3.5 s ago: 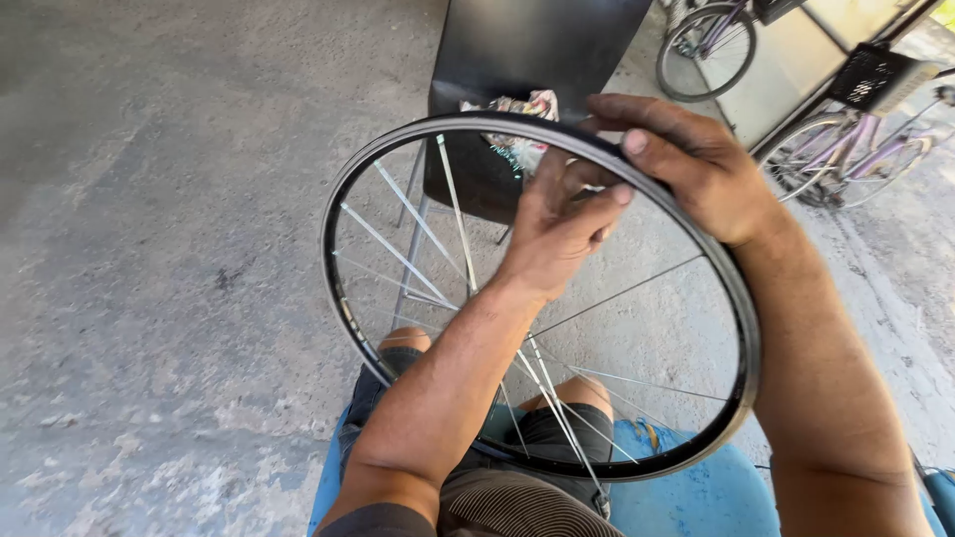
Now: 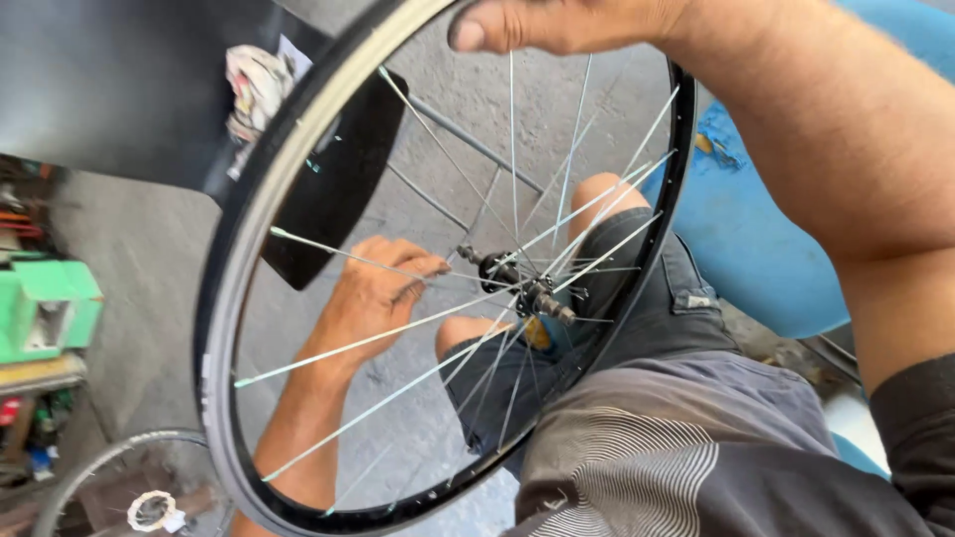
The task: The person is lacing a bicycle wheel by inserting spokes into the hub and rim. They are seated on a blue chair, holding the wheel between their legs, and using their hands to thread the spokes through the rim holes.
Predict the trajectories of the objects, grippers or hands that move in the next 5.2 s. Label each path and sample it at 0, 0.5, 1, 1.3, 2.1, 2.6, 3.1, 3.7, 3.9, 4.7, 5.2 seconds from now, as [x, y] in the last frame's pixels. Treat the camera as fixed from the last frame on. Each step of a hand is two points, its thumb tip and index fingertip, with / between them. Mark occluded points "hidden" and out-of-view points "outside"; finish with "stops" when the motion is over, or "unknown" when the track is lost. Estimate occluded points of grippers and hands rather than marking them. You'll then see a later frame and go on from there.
bicycle wheel with black and silver rim: [470, 261] [471, 249] [463, 249] [443, 264] [405, 271] [393, 280] [395, 264] [354, 331] [363, 330] [329, 359] [287, 377]
left hand: [430, 277]/[447, 270] [413, 273]/[443, 258] [477, 253]/[497, 244] [474, 267]/[479, 244] [226, 305]/[197, 279] [219, 358]/[206, 344] [260, 379]/[229, 388] [216, 314]/[188, 289] [223, 314]/[212, 282] [252, 294]/[276, 256] [243, 321]/[260, 311]

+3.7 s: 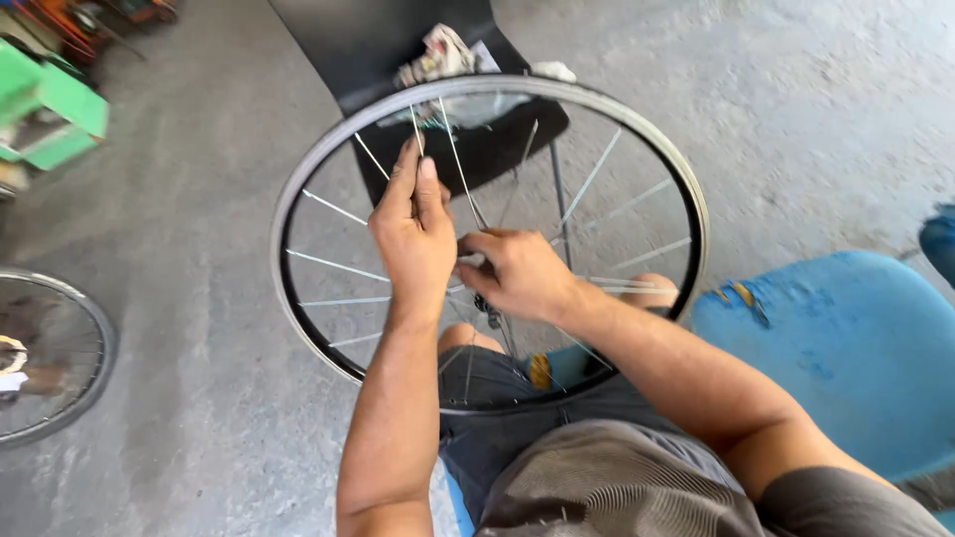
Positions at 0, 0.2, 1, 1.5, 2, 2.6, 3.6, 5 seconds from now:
bicycle wheel with black and silver rim: [489, 251] [493, 256] [447, 263] [386, 262] [395, 233] [390, 212] [449, 238] [453, 249]
left hand: [423, 165]/[418, 135] [418, 172]/[419, 146] [424, 178]/[454, 165] [387, 196]/[399, 199] [399, 188]/[412, 207] [391, 187]/[406, 203] [532, 177]/[532, 226] [548, 206]/[554, 246]
right hand: [461, 270]/[462, 258] [449, 285]/[456, 260] [479, 315]/[462, 288] [449, 109]/[462, 101] [440, 101]/[463, 117] [477, 143]/[477, 132] [620, 61]/[619, 38] [617, 80]/[610, 57]

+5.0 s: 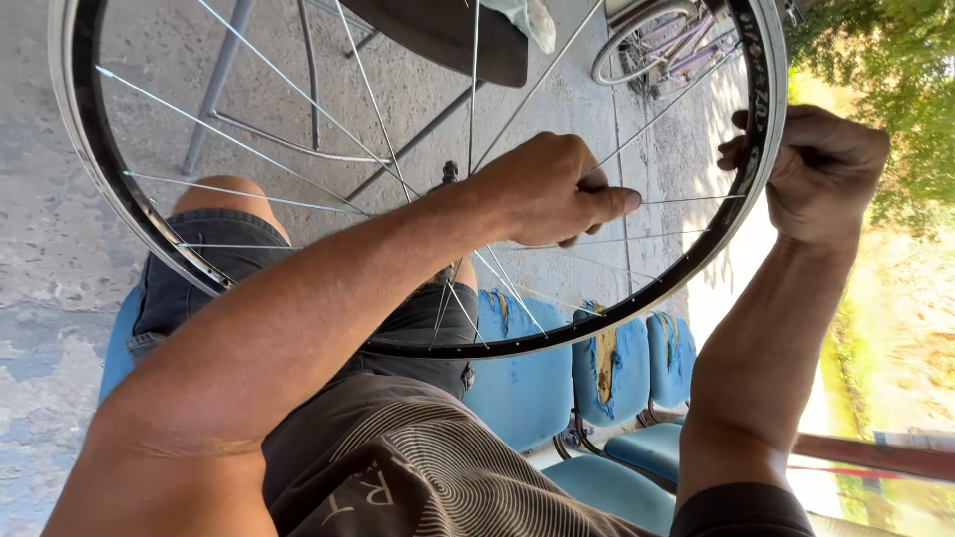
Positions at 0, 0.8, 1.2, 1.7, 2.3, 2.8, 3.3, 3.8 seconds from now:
bicycle wheel with black and silver rim: [425, 127] [420, 117] [418, 116] [415, 114] [418, 115] [452, 129] [514, 189] [502, 205]
left hand: [634, 201]/[587, 233] [651, 150]/[589, 183] [654, 147]/[595, 185] [655, 142]/[582, 172] [660, 152]/[598, 191] [664, 185]/[662, 130] [775, 241]/[792, 221] [747, 214]/[749, 201]
right hand: [761, 156]/[758, 130] [743, 158]/[740, 135] [745, 147]/[741, 129] [753, 140]/[747, 124] [761, 160]/[755, 131] [798, 184]/[792, 144] [836, 235]/[834, 198] [840, 231]/[824, 188]

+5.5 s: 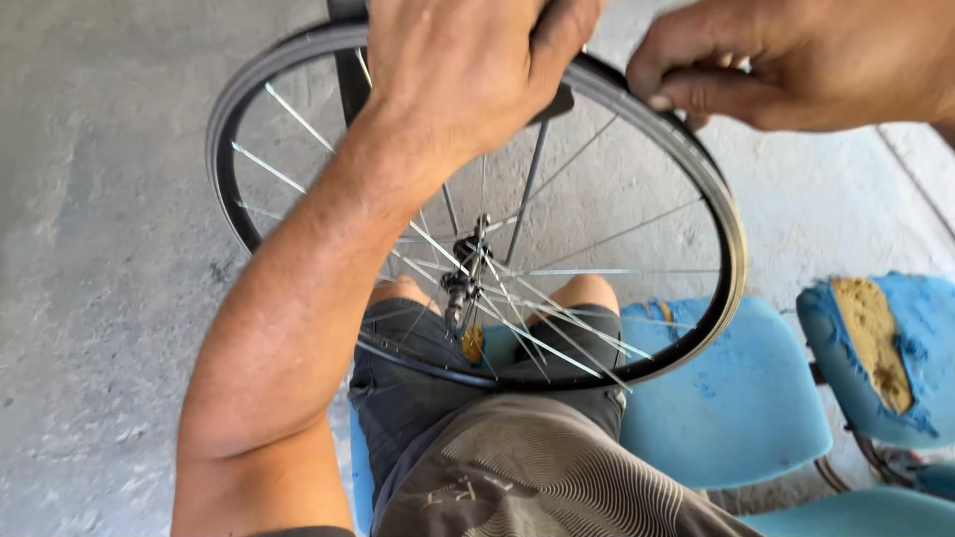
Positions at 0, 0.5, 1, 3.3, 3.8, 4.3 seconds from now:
bicycle wheel with black and silver rim: [475, 216] [502, 211] [543, 192] [458, 197] [438, 201] [427, 193]
right hand: [670, 101]/[654, 104] [690, 115]/[660, 105] [688, 120]/[667, 106] [735, 80]/[748, 78] [694, 84]/[683, 59] [669, 80]/[672, 80]

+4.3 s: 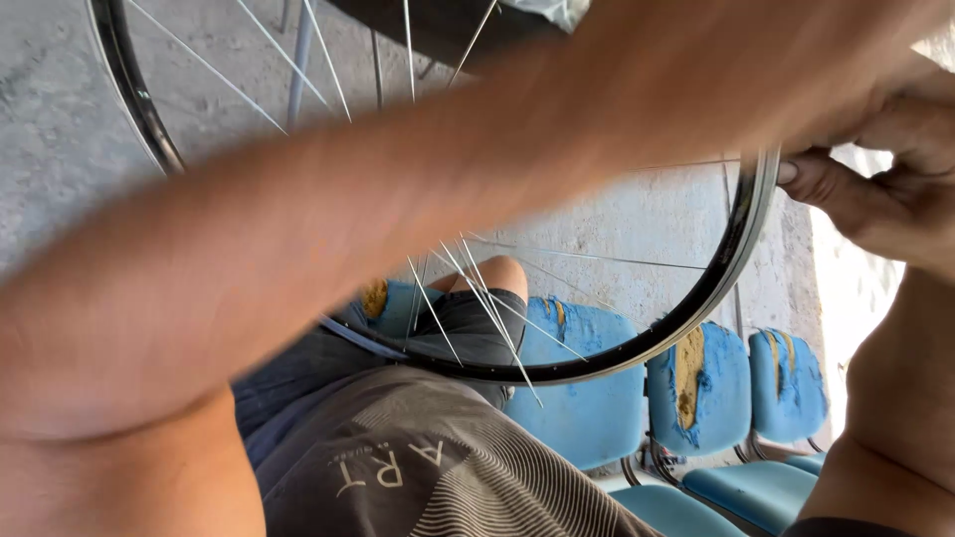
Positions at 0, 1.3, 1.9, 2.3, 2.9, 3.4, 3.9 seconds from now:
bicycle wheel with black and silver rim: [433, 157] [452, 143] [460, 157] [502, 154] [505, 162] [500, 159] [512, 159]
right hand: [773, 160]/[772, 160] [673, 143]/[652, 131] [674, 140]/[660, 130] [711, 141]/[670, 105] [651, 138]/[654, 150] [636, 193]/[637, 200] [588, 313]/[605, 318]

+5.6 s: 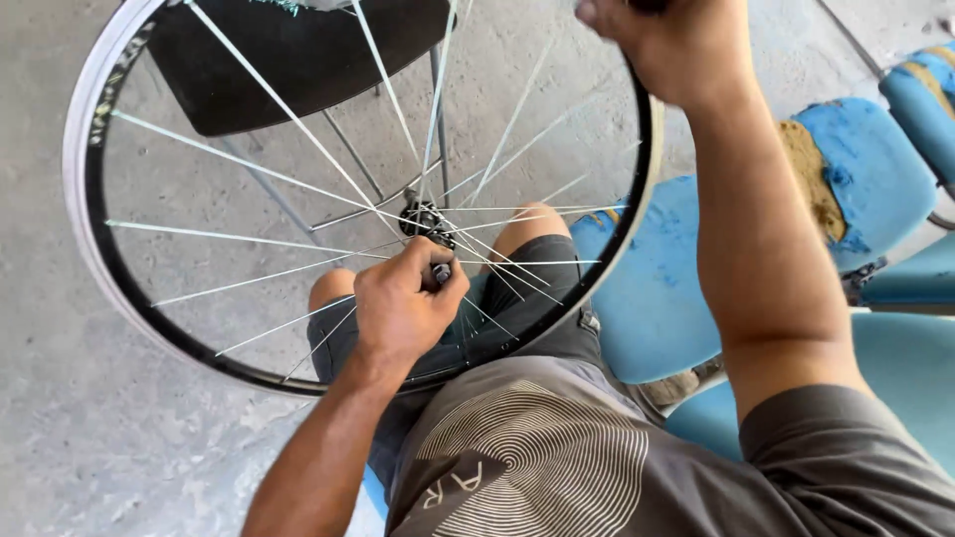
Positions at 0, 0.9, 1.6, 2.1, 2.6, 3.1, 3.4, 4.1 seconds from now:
bicycle wheel with black and silver rim: [373, 164] [358, 185] [370, 179] [367, 176] [369, 173] [366, 178] [366, 178] [378, 187]
left hand: [454, 259]/[450, 261] [443, 275]/[437, 281] [452, 277]/[449, 281] [453, 277]/[446, 278] [459, 260]/[449, 253] [440, 268]/[434, 261] [438, 268]/[432, 262] [450, 294]/[442, 296]

